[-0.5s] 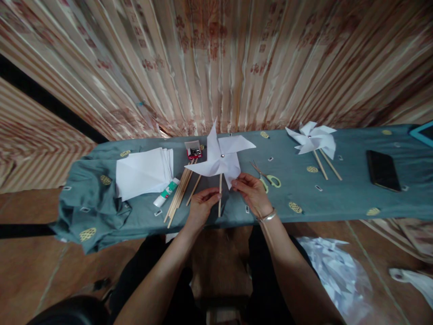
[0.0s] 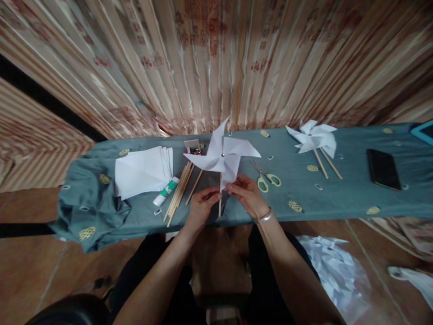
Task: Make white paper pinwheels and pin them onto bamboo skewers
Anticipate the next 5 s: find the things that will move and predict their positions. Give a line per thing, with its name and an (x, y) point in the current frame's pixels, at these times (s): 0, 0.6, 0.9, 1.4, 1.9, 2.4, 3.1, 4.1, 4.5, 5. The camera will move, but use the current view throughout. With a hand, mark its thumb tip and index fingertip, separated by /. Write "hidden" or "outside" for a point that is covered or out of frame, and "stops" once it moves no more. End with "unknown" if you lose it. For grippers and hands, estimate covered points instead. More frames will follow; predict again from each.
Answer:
right hand: (226, 185)/(228, 178) (228, 186)/(229, 180) (223, 185)/(225, 184) (258, 164)/(258, 164) (263, 163)/(263, 161) (235, 177)/(237, 184) (243, 174)/(242, 184) (232, 184)/(232, 194) (260, 167)/(263, 164) (249, 174)/(251, 169)

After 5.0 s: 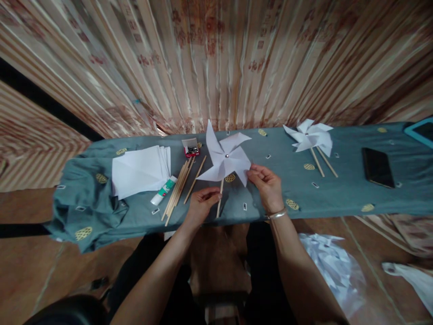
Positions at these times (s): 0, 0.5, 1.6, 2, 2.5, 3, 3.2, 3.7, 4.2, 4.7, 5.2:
left hand: (223, 195)/(221, 191) (224, 195)/(222, 190) (226, 197)/(224, 192) (223, 196)/(221, 191) (225, 194)/(223, 190) (227, 194)/(225, 189) (228, 194)/(226, 190) (228, 194)/(227, 190) (230, 193)/(227, 189) (228, 188)/(226, 183) (234, 196)/(230, 190)
right hand: (246, 173)/(249, 167) (235, 180)/(237, 175) (254, 170)/(258, 162) (249, 174)/(251, 168) (241, 179)/(243, 173) (234, 184)/(236, 180) (230, 186)/(233, 183) (237, 185)/(237, 180) (234, 184)/(233, 182) (229, 189)/(227, 195) (274, 166)/(274, 163)

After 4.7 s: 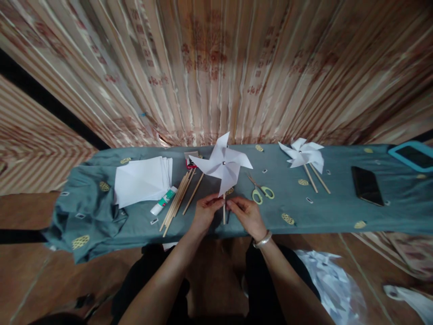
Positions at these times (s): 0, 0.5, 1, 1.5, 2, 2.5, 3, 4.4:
white paper pinwheel on a bamboo skewer: (224, 164) (234, 172) (241, 176) (236, 172) (234, 171) (234, 172) (223, 165) (296, 153)
left hand: (227, 201)/(225, 196) (233, 208)/(229, 203) (233, 212)/(230, 206) (232, 208)/(230, 204) (235, 207)/(231, 202) (234, 207)/(231, 201) (228, 202)/(226, 197) (230, 208)/(229, 203)
right hand: (228, 202)/(226, 207) (270, 182)/(271, 178) (262, 186)/(263, 183) (250, 189)/(250, 192) (241, 193)/(241, 197) (229, 197)/(233, 202) (223, 211)/(224, 213) (303, 182)/(308, 184)

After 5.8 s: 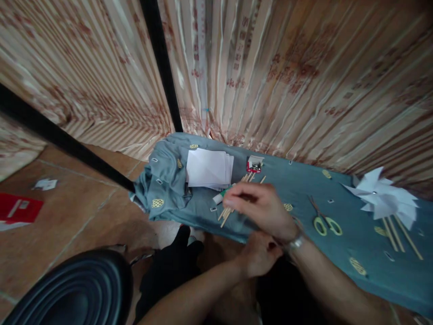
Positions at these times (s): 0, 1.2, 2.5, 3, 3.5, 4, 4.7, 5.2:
square sheet of white paper: (206, 168) (217, 155) (288, 215) (280, 212) (280, 211) (280, 211) (281, 213) (287, 216)
right hand: (227, 209)/(224, 212) (228, 157)/(228, 165) (303, 221)/(296, 216) (298, 214)/(292, 207) (296, 213)/(292, 207) (292, 218)/(294, 205) (299, 227)/(309, 212) (328, 235)/(329, 219)

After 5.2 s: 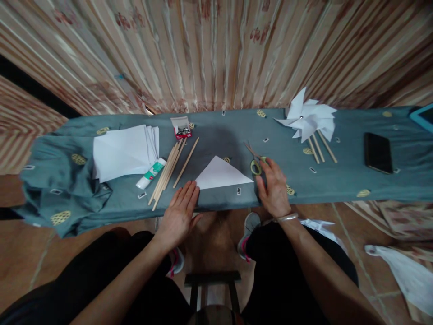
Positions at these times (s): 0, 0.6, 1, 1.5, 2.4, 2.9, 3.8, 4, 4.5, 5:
square sheet of white paper: (220, 174) (215, 176) (217, 175) (224, 178) (225, 179) (229, 178) (225, 180) (215, 184) (221, 183) (218, 180)
left hand: (200, 211)/(201, 188) (191, 221)/(191, 197) (203, 204)/(199, 179) (215, 184)/(210, 161) (214, 176)/(212, 157) (213, 178)/(225, 175) (213, 195)/(221, 192) (210, 196)/(219, 193) (210, 199)/(217, 196) (203, 192)/(203, 181)
right hand: (256, 177)/(257, 162) (233, 181)/(233, 165) (230, 177)/(231, 163) (232, 178)/(231, 165) (252, 164)/(251, 152) (233, 169)/(231, 162) (247, 181)/(255, 159) (250, 190)/(236, 170) (238, 197)/(227, 195) (232, 180)/(234, 183)

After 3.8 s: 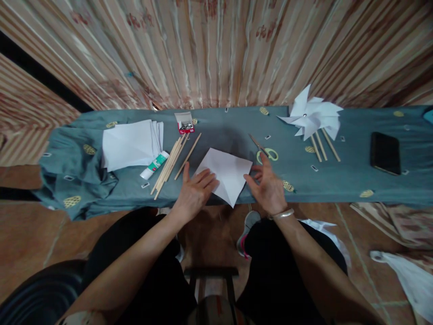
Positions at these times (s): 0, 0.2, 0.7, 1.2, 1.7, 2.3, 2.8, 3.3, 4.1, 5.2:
square sheet of white paper: (225, 173) (214, 177) (220, 176) (217, 173) (212, 171) (211, 169) (212, 169) (212, 170) (215, 174) (221, 170)
left hand: (212, 188)/(220, 186) (210, 188)/(218, 186) (209, 191)/(216, 189) (202, 184)/(203, 174) (222, 205)/(224, 182) (221, 203)/(220, 178) (221, 204)/(220, 180) (218, 204)/(220, 181) (187, 210)/(184, 185) (208, 185)/(204, 191)
right hand: (246, 176)/(255, 154) (248, 184)/(235, 164) (236, 190)/(226, 188) (232, 174)/(234, 177) (227, 168)/(229, 169) (228, 167)/(229, 168) (227, 167)/(230, 167) (224, 178)/(227, 162) (246, 171)/(244, 157) (244, 169)/(242, 168)

